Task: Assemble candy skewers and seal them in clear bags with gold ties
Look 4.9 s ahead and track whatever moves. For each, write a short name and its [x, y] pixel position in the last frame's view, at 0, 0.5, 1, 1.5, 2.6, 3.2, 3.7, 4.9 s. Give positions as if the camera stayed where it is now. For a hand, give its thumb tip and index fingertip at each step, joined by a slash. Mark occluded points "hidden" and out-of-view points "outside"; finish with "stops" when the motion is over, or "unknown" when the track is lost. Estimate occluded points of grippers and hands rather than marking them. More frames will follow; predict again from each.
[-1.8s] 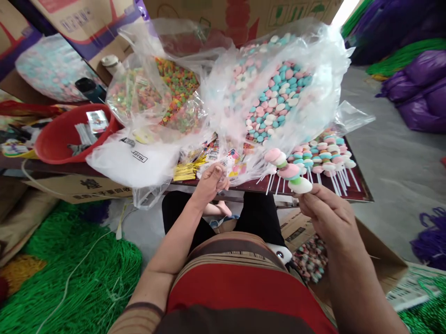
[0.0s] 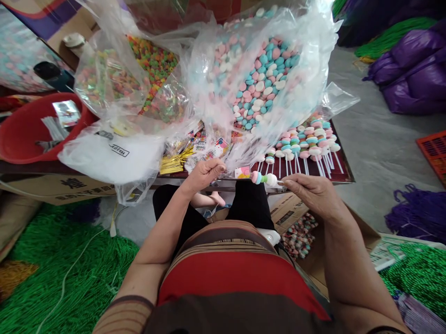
pastel candy skewer: [263, 179] [250, 165] [229, 161] [215, 162] [207, 159] [197, 164] [200, 165] [194, 161]
clear printed candy bag: [236, 171] [232, 153] [209, 144] [183, 131] [173, 139] [160, 128] [179, 140] [175, 150]
left hand: [228, 166]/[224, 175] [187, 141]/[227, 146] [223, 152]/[225, 156] [201, 133]/[211, 136] [192, 133]/[198, 141] [148, 140]/[180, 123] [187, 139]/[199, 151] [199, 155]/[203, 163]
right hand: [282, 180]/[279, 186] [268, 175]/[261, 182] [244, 174]/[239, 178] [232, 175]/[229, 183] [230, 179]/[229, 179] [226, 182]/[225, 192] [222, 180]/[221, 192] [221, 189]/[218, 199]

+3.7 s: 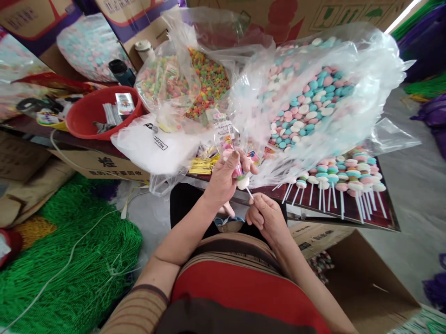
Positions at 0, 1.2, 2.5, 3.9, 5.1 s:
pastel candy skewer: [238, 173] [234, 168] [251, 171] [244, 156] [287, 180]
clear printed candy bag: [229, 146] [225, 154] [256, 145] [246, 146] [317, 165]
left hand: [239, 147]/[242, 159] [250, 165]/[245, 172] [255, 168]/[252, 176] [243, 159]/[248, 162] [248, 191]/[251, 193]

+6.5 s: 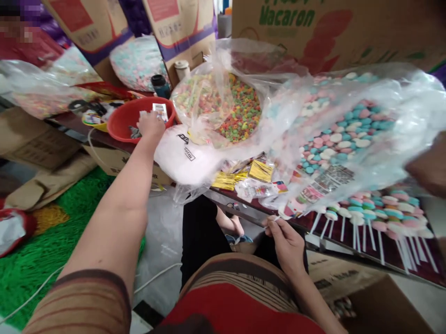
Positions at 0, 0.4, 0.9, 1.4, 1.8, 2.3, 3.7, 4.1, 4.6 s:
pastel candy skewer: [300, 200] [277, 197] [280, 197] [274, 195] [275, 193] [270, 194] [267, 205] [273, 204] [264, 204]
clear printed candy bag: [322, 186] [283, 182] [282, 184] [272, 178] [272, 179] [266, 185] [259, 189] [264, 180] [255, 183]
left hand: [174, 104]/[169, 110] [263, 202]/[265, 191] [276, 210]/[273, 197] [271, 203]/[266, 196] [267, 200]/[269, 201] [269, 208]/[271, 212] [266, 178]/[269, 179] [267, 193]/[274, 182] [270, 185]/[271, 187]
right hand: [270, 221]/[265, 219] [266, 224]/[259, 221] [269, 226]/[260, 222] [278, 223]/[271, 217] [278, 224]/[271, 216] [277, 221]/[272, 208] [275, 225]/[262, 214] [277, 223]/[266, 223] [273, 223]/[268, 218]

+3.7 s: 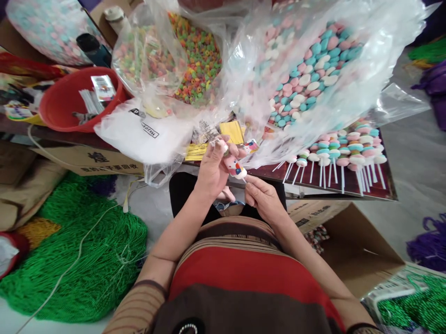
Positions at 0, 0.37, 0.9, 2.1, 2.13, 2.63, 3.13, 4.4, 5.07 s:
pastel candy skewer: [233, 165] [237, 163] [230, 165] [250, 152] [250, 153] [251, 156] [245, 151] [240, 157] [227, 141]
clear printed candy bag: [223, 151] [225, 140] [218, 146] [255, 141] [255, 141] [258, 145] [249, 140] [243, 146] [225, 130]
left hand: [222, 136]/[229, 138] [221, 151]/[235, 140] [228, 143]/[233, 145] [247, 167]/[249, 152] [247, 167]/[249, 152] [250, 160]/[249, 154] [236, 163]/[242, 152] [235, 164]/[243, 159] [217, 154]/[225, 151]
right hand: [245, 183]/[236, 176] [246, 181]/[238, 184] [242, 181]/[239, 179] [253, 166]/[248, 170] [253, 166]/[248, 170] [253, 170]/[250, 175] [247, 163]/[244, 161] [247, 169]/[244, 174] [232, 182]/[235, 174]

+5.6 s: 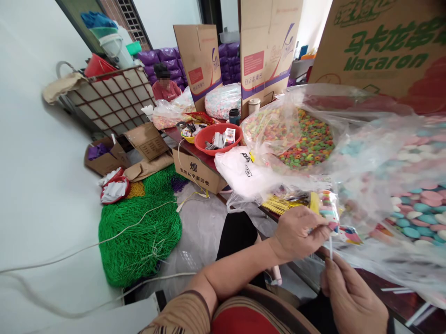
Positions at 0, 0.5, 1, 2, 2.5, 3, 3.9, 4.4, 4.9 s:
pastel candy skewer: [329, 215] [342, 233] [325, 225] [328, 231] [329, 228] [397, 298] [384, 274] [279, 191] [278, 191]
clear printed candy bag: [328, 208] [339, 222] [321, 217] [325, 218] [328, 217] [412, 289] [400, 277] [280, 183] [279, 184]
left hand: [337, 227]/[332, 230] [345, 261]/[340, 262] [342, 226]/[344, 233] [352, 238]/[358, 232] [341, 247]/[335, 258] outside [343, 270]/[336, 276] [282, 190]/[280, 203] [283, 191]/[279, 203]

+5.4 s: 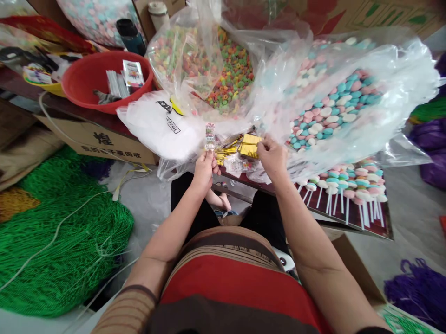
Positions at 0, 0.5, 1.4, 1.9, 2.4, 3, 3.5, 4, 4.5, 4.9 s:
pastel candy skewer: [210, 145] [226, 135] [217, 137] [227, 138] [233, 145] [249, 149] [256, 152] [277, 180] [261, 156] [255, 153]
clear printed candy bag: [210, 137] [226, 126] [218, 129] [230, 131] [236, 138] [254, 143] [260, 145] [285, 176] [266, 151] [258, 148]
gold twist tie: hidden [244, 156] [242, 149] [244, 149] [233, 158] [245, 166] [249, 167] [256, 181] [251, 168] [247, 167]
left hand: [214, 143]/[214, 156] [232, 142]/[232, 154] [221, 140]/[225, 151] [228, 146]/[227, 158] [234, 155]/[233, 165] unknown
right hand: [258, 145]/[254, 149] [251, 157]/[247, 159] [245, 145]/[241, 149] [246, 149]/[240, 154] [240, 157]/[234, 154] [249, 165]/[245, 169] [251, 168]/[252, 173] [259, 189]/[252, 171] [250, 166]/[254, 174] [250, 167]/[253, 174]

